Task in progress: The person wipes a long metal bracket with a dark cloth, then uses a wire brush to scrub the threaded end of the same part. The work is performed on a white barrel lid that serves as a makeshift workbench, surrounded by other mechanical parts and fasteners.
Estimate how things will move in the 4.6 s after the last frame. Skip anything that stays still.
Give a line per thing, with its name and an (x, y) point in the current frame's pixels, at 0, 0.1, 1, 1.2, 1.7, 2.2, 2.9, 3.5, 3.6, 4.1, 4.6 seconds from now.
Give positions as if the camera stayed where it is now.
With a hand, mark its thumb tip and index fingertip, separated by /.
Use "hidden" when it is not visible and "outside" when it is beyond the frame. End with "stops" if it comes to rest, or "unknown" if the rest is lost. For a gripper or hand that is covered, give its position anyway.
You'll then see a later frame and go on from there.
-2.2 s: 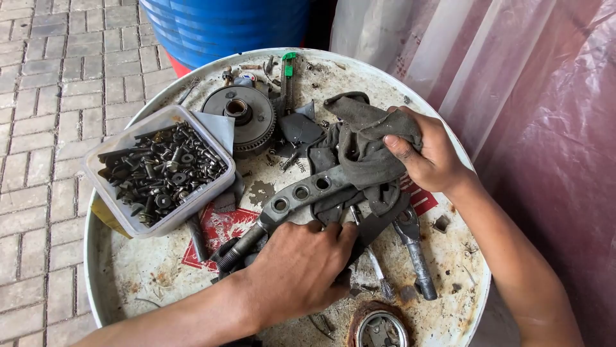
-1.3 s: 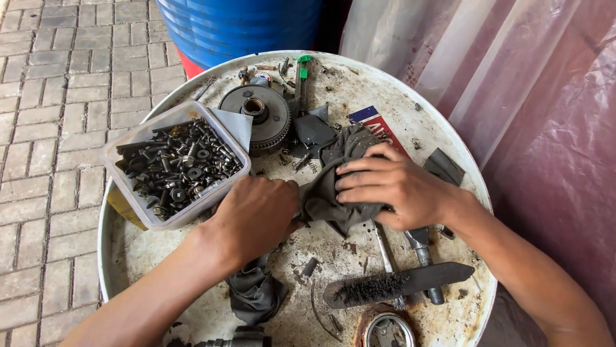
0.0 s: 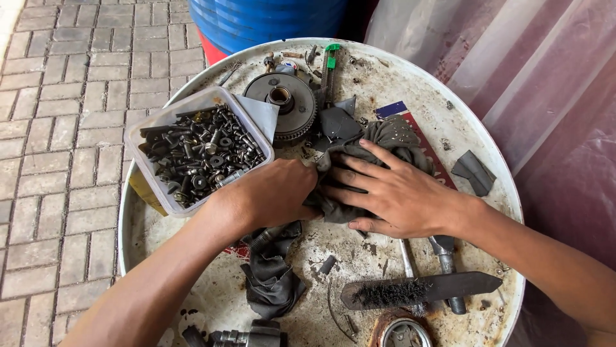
long metal bracket with holes and threaded end: (318, 188) (316, 187) (303, 185) (310, 178) (355, 174) (351, 186) (344, 177) (362, 149) (361, 140) (385, 182) (373, 157)
dark grey wiping cloth: (356, 178) (355, 176) (339, 171) (345, 169) (378, 162) (372, 178) (377, 174) (414, 161) (422, 153) (433, 170) (457, 107)
left hand: (317, 219)/(300, 193) (316, 216)/(298, 194) (282, 201)/(270, 212) (302, 219)/(283, 195) (323, 181)/(361, 149) (331, 206)/(326, 199) (320, 178)/(297, 182) (310, 163)/(283, 154) (299, 155)/(277, 135) (359, 185)/(349, 209) (351, 138)/(360, 189)
right hand: (350, 228)/(326, 191) (349, 225)/(321, 186) (341, 187)/(310, 172) (340, 188)/(321, 161) (359, 173)/(345, 151) (337, 200)/(344, 175) (371, 203)/(374, 164) (404, 198)/(387, 152) (413, 190)/(394, 141) (424, 205)/(405, 174) (402, 141)/(389, 123)

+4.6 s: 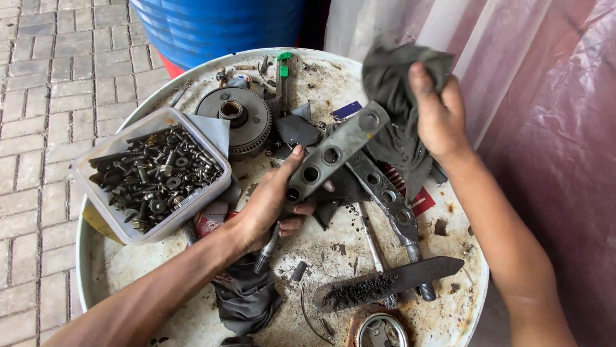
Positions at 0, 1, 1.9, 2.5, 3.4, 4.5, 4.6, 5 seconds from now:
long metal bracket with holes and threaded end: (327, 159) (297, 150) (306, 168) (310, 164) (312, 168) (313, 169) (316, 168) (308, 164)
dark grey wiping cloth: (399, 101) (325, 152) (326, 146) (351, 177) (345, 182) (340, 183) stops
left hand: (301, 144)/(321, 192) (271, 144)/(295, 177) (284, 149)/(314, 191) (269, 158)/(327, 168) (252, 143)/(326, 160) (261, 142)/(331, 169) (261, 146)/(331, 171) (257, 138)/(326, 164)
right hand: (354, 140)/(341, 124) (318, 196)/(293, 157) (334, 162)/(316, 117) (330, 218)/(295, 197) (316, 223)/(285, 205) (317, 230)/(286, 219) (322, 231)/(289, 219) (322, 244)/(282, 218)

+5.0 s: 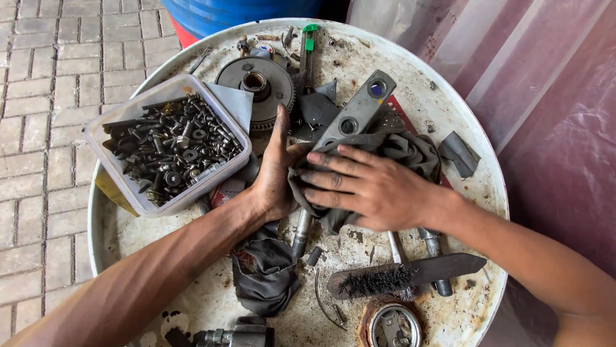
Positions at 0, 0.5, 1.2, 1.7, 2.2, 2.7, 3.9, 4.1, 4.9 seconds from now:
long metal bracket with holes and threaded end: (332, 143) (341, 142) (339, 149) (335, 145) (337, 151) (337, 149) (349, 166) (351, 165) (384, 125)
dark grey wiping cloth: (364, 166) (364, 164) (357, 154) (367, 145) (381, 163) (380, 161) (386, 147) (394, 149) (409, 148)
left hand: (282, 110)/(350, 144) (288, 113)/(352, 145) (290, 111)/(349, 136) (284, 107)/(344, 129) (288, 113)/(353, 152) (290, 109)/(349, 153) (319, 121)/(373, 158) (332, 122)/(366, 162) (342, 165)/(328, 154)
right hand: (338, 227)/(302, 197) (348, 213)/(311, 189) (340, 205)/(306, 172) (338, 204)/(311, 168) (338, 240)/(307, 208) (338, 242)/(309, 204) (361, 159)/(380, 121) (406, 148)/(390, 123) (424, 106)/(435, 89)

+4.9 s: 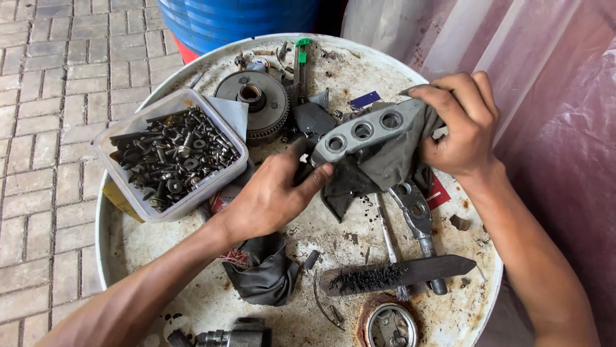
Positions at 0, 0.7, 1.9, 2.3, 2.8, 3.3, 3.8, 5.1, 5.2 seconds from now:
long metal bracket with holes and threaded end: (371, 128) (346, 137) (352, 145) (367, 157) (370, 156) (380, 150) (375, 157) (363, 146) (367, 134)
dark grey wiping cloth: (397, 149) (440, 143) (357, 124) (359, 133) (374, 129) (415, 95) (371, 122) (397, 97) (362, 135)
left hand: (332, 168)/(319, 158) (339, 201)/(313, 207) (329, 217)/(309, 225) (334, 226)/(324, 234) (334, 233)/(329, 244) (339, 237)/(337, 235) (338, 235)/(340, 239) (338, 206)/(331, 213) (335, 205)/(331, 212)
right hand: (408, 109)/(417, 92) (464, 81)/(482, 63) (370, 128)/(350, 133) (371, 140)/(354, 151) (374, 140)/(359, 145) (429, 74)/(395, 79) (388, 120)/(371, 124) (400, 85)/(374, 84) (354, 153)/(321, 161)

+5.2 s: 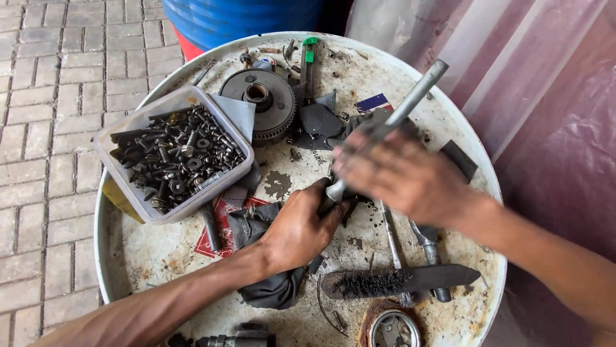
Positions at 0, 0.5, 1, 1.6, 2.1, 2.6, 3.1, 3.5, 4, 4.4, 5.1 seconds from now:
long metal bracket with holes and threaded end: (377, 138) (395, 156) (420, 178) (398, 166) (421, 189) (417, 191) (402, 171) (394, 160) (386, 160) (397, 173) (397, 137)
dark grey wiping cloth: (375, 140) (443, 137) (509, 110) (387, 236) (458, 195) (483, 93) (481, 191) (407, 222) (385, 216) (446, 160) (446, 131)
left hand: (343, 210)/(338, 216) (353, 222)/(358, 197) (356, 291)/(335, 295) (333, 264)/(313, 260) (354, 297)/(326, 289) (345, 298)/(331, 287) (333, 280)/(323, 270) (335, 263)/(326, 264) (336, 257)/(324, 258) (342, 270)/(331, 268) (343, 227)/(335, 234)
right hand: (365, 157)/(332, 166) (424, 90)/(426, 89) (524, 67)/(513, 72) (378, 243)/(400, 242) (464, 169)/(476, 178) (525, 90)/(503, 76) (519, 218)/(513, 211) (411, 214)/(413, 220) (367, 212)/(393, 219) (454, 126)/(462, 141) (437, 147)/(441, 110)

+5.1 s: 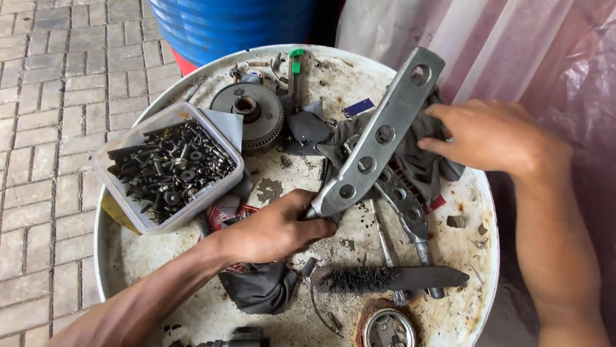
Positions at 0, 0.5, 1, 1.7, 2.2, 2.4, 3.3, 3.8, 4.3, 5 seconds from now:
long metal bracket with holes and threaded end: (379, 143) (395, 168) (392, 175) (391, 176) (375, 178) (399, 210) (405, 202) (386, 167) (373, 157) (382, 180)
dark grey wiping cloth: (428, 135) (420, 95) stops
left hand: (332, 232)/(325, 239) (321, 248)/(318, 259) (335, 249)/(320, 251) (339, 247)/(322, 250) (323, 219)/(334, 211) (319, 221)/(322, 220) (338, 217)/(332, 198) (330, 207)/(313, 199) (329, 199)/(313, 191) (338, 207)/(321, 197)
right hand: (421, 150)/(424, 115) (372, 110)/(367, 113) (372, 115)/(369, 111) (373, 119)/(370, 116) stops

